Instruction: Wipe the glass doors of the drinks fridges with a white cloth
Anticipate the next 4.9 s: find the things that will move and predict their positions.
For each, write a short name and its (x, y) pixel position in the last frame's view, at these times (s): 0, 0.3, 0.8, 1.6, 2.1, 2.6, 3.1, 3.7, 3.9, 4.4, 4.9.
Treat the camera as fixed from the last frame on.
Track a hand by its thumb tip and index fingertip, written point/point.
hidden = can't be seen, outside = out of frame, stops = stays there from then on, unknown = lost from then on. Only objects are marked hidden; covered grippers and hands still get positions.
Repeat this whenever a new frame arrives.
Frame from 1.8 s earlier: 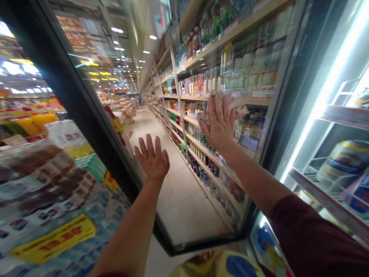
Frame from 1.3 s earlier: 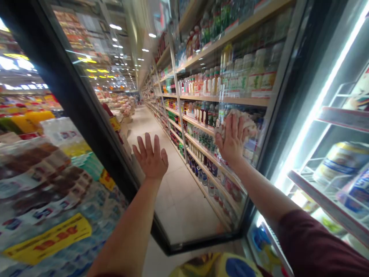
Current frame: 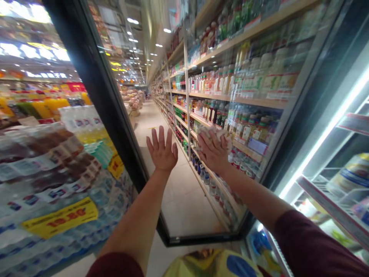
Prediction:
white cloth: (214, 141) (204, 155) (202, 149) (250, 149) (271, 146) (258, 127) (236, 121) (213, 106) (207, 109) (197, 119) (199, 150)
right hand: (199, 154)/(196, 141) (193, 163)/(187, 151) (194, 157)/(188, 145) (232, 148)/(243, 134) (258, 142)/(273, 130) (242, 127)/(257, 109) (215, 125)/(225, 105) (194, 118)/(199, 95) (189, 119)/(193, 96) (180, 126)/(180, 104) (188, 155)/(185, 141)

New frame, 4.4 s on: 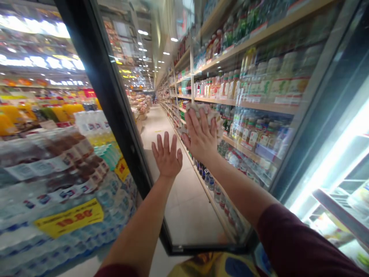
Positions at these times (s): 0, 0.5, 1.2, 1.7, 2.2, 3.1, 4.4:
white cloth: (202, 125) (204, 156) (222, 151) (243, 153) (265, 155) (289, 123) (212, 119)
right hand: (185, 131)/(185, 110) (192, 160)/(189, 146) (207, 161)/(207, 147) (223, 160)/(229, 146) (244, 159)/(257, 146) (270, 124)/(291, 109) (195, 134)/(198, 113)

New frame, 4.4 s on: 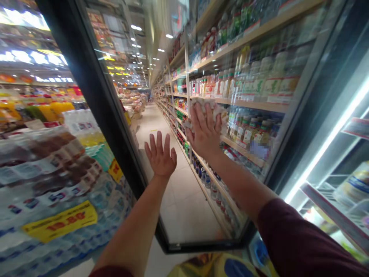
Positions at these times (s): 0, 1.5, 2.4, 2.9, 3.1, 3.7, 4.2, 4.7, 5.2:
white cloth: (205, 119) (175, 141) (178, 148) (179, 150) (175, 136) (160, 131) (153, 145) (181, 147) (204, 153)
left hand: (174, 149)/(168, 135) (190, 148)/(185, 131) (189, 149)/(186, 135) (190, 151)/(188, 138) (188, 142)/(186, 126) (177, 138)/(169, 120) (167, 146)/(155, 132) (194, 149)/(188, 135) (217, 155)/(218, 143)
right hand: (189, 133)/(191, 113) (213, 141)/(217, 125) (213, 140)/(216, 125) (214, 141)/(217, 125) (215, 141)/(217, 125) (214, 142)/(217, 126) (235, 145)/(242, 129) (241, 146)/(240, 131) (239, 146)/(238, 131)

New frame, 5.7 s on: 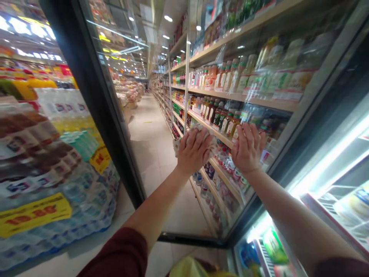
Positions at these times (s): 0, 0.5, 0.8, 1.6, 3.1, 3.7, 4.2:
white cloth: (195, 141) (182, 145) (171, 139) (141, 122) (147, 155) (166, 158) (184, 162)
left hand: (208, 146)/(211, 131) (194, 148)/(194, 133) (185, 146)/(180, 129) (158, 131)/(145, 111) (161, 160)/(152, 145) (179, 166)/(176, 152) (196, 170)/(198, 158)

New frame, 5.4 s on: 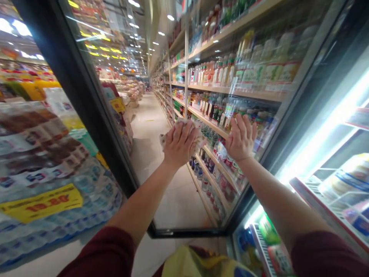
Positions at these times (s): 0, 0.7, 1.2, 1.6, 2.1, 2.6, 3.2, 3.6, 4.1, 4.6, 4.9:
white cloth: (182, 137) (150, 115) (139, 119) (134, 127) (125, 94) (140, 92) (175, 122) (185, 117) (169, 115) (154, 121) (145, 112)
left hand: (194, 140)/(196, 125) (167, 123)/(158, 105) (156, 126)/(144, 109) (150, 133)/(139, 117) (143, 103)/(123, 83) (163, 102)/(147, 80) (186, 125)/(186, 108) (198, 125)/(200, 107) (185, 123)/(181, 102) (168, 124)/(161, 104) unknown

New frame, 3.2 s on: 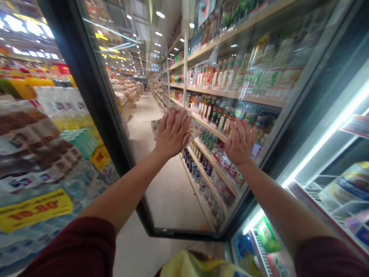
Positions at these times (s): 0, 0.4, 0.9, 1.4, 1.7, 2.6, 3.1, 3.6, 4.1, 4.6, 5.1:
white cloth: (175, 125) (185, 121) (168, 119) (152, 125) (144, 115) (118, 86) (132, 84) (151, 90) (174, 90) (161, 92) (154, 90)
left hand: (186, 129)/(187, 111) (199, 129)/(200, 111) (185, 127)/(181, 106) (168, 128)/(160, 107) unknown

